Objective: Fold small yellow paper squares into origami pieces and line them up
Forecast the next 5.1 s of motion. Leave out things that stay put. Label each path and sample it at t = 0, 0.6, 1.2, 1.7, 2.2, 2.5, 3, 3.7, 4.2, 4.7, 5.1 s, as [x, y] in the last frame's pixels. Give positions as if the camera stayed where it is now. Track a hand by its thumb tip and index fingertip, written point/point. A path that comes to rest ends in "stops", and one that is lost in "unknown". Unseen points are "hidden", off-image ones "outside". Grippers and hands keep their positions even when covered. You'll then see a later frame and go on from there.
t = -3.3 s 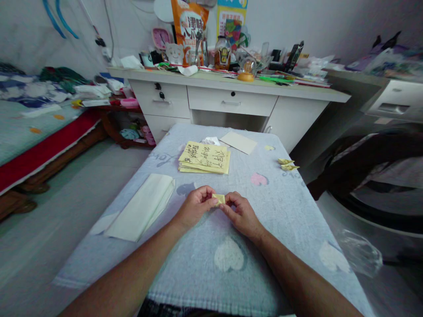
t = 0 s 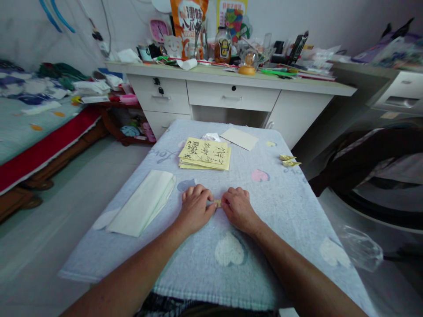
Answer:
small yellow origami piece: [217, 204] [218, 204] [220, 200] [218, 201] [219, 197] [219, 195] [222, 195] stops
left hand: [215, 204]/[212, 202] [218, 206]/[215, 204] [219, 201]/[218, 202] [219, 201]/[216, 202] [223, 205]/[216, 205] [221, 199]/[219, 202] [217, 200]/[217, 201] [219, 199]/[215, 203] [219, 199]/[216, 201] [224, 206]/[220, 205] [222, 200]/[216, 208]

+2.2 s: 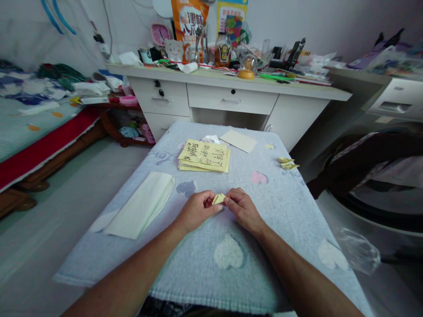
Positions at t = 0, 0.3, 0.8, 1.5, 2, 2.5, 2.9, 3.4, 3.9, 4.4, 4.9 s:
right hand: [224, 198]/[223, 206] [222, 198]/[223, 207] [223, 199]/[225, 207] [220, 199]/[223, 208] [221, 199]/[223, 207] [222, 198]/[222, 205] [222, 201]/[224, 209] [220, 203]/[223, 210] [218, 206]/[218, 212] [220, 206]/[222, 212] [220, 203]/[220, 209]

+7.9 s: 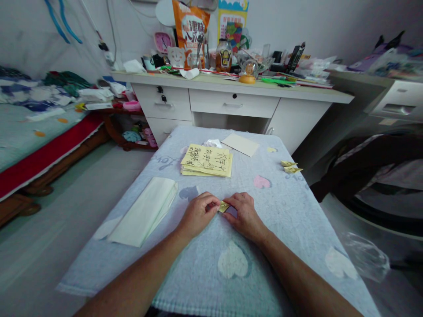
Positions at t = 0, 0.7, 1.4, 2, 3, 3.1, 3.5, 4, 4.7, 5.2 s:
left hand: [218, 207]/[221, 207] [216, 205]/[218, 208] [207, 204]/[209, 208] [209, 203]/[212, 207] [223, 208]/[223, 213] [223, 209]/[223, 214] [222, 208]/[223, 215] [224, 208]/[224, 214] [222, 213]/[227, 203] [227, 213]/[227, 202]
right hand: [222, 214]/[221, 204] [230, 205]/[228, 206] [231, 209]/[231, 202] [226, 206]/[226, 204] [227, 206]/[226, 207] [229, 206]/[227, 203] [235, 200]/[230, 209] [231, 206]/[230, 212] [229, 202]/[231, 210] [226, 206]/[227, 208]

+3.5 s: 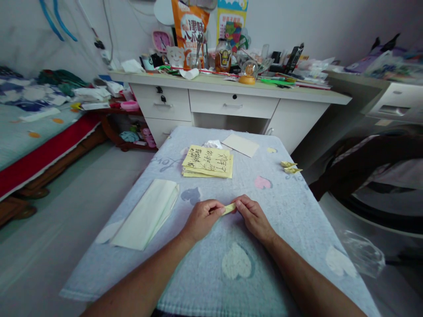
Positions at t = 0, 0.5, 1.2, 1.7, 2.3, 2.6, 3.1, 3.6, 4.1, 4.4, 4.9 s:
left hand: [224, 209]/[225, 216] [226, 209]/[226, 215] [224, 214]/[229, 204] [229, 214]/[229, 203] [231, 213]/[229, 204] [230, 212]/[229, 204] [229, 210]/[229, 204] [227, 210]/[229, 203] [226, 210]/[231, 203] [224, 210]/[230, 204] [223, 209]/[225, 205]
right hand: [237, 202]/[232, 210] [233, 208]/[232, 213] [231, 203]/[233, 211] [229, 208]/[229, 209] [229, 208]/[229, 210] [228, 208]/[229, 210] [228, 207]/[228, 210] [228, 209]/[228, 211] [231, 203]/[228, 207] [230, 206]/[233, 202] [231, 207]/[229, 208]

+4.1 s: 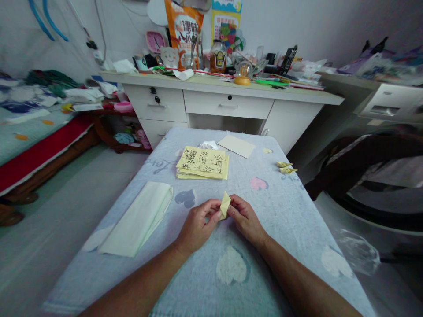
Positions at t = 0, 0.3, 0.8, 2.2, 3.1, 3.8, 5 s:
small yellow origami piece: [225, 205] [225, 206] [221, 208] [225, 214] [217, 201] [250, 189] [290, 177]
left hand: [221, 213]/[226, 205] [219, 213]/[225, 206] [218, 211]/[220, 207] [217, 211]/[216, 193] [213, 200]/[213, 197] [214, 203]/[214, 198] [217, 211]/[218, 207]
right hand: [226, 206]/[223, 210] [225, 208]/[228, 205] [226, 209]/[224, 210] [229, 210]/[227, 213] [232, 210]/[227, 204] [264, 190]/[260, 192] [303, 179]/[296, 176]

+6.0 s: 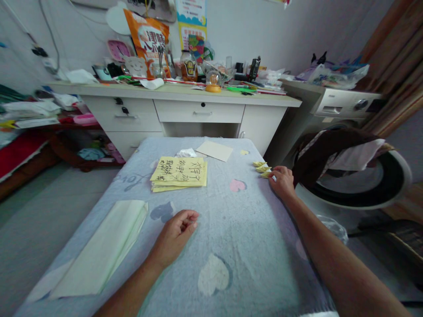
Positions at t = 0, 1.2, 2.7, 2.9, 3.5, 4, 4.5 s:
left hand: [197, 223]/[199, 218] [197, 223]/[198, 218] [197, 224]/[199, 219] [197, 224]/[199, 219] [194, 218]/[196, 217] [189, 217]/[193, 215] [189, 216]/[193, 215]
right hand: [270, 177]/[269, 177] [274, 180]/[270, 174] [271, 179]/[268, 178] [276, 177]/[274, 175] [235, 176]/[233, 178] [190, 182]/[191, 173] [193, 176]/[192, 180]

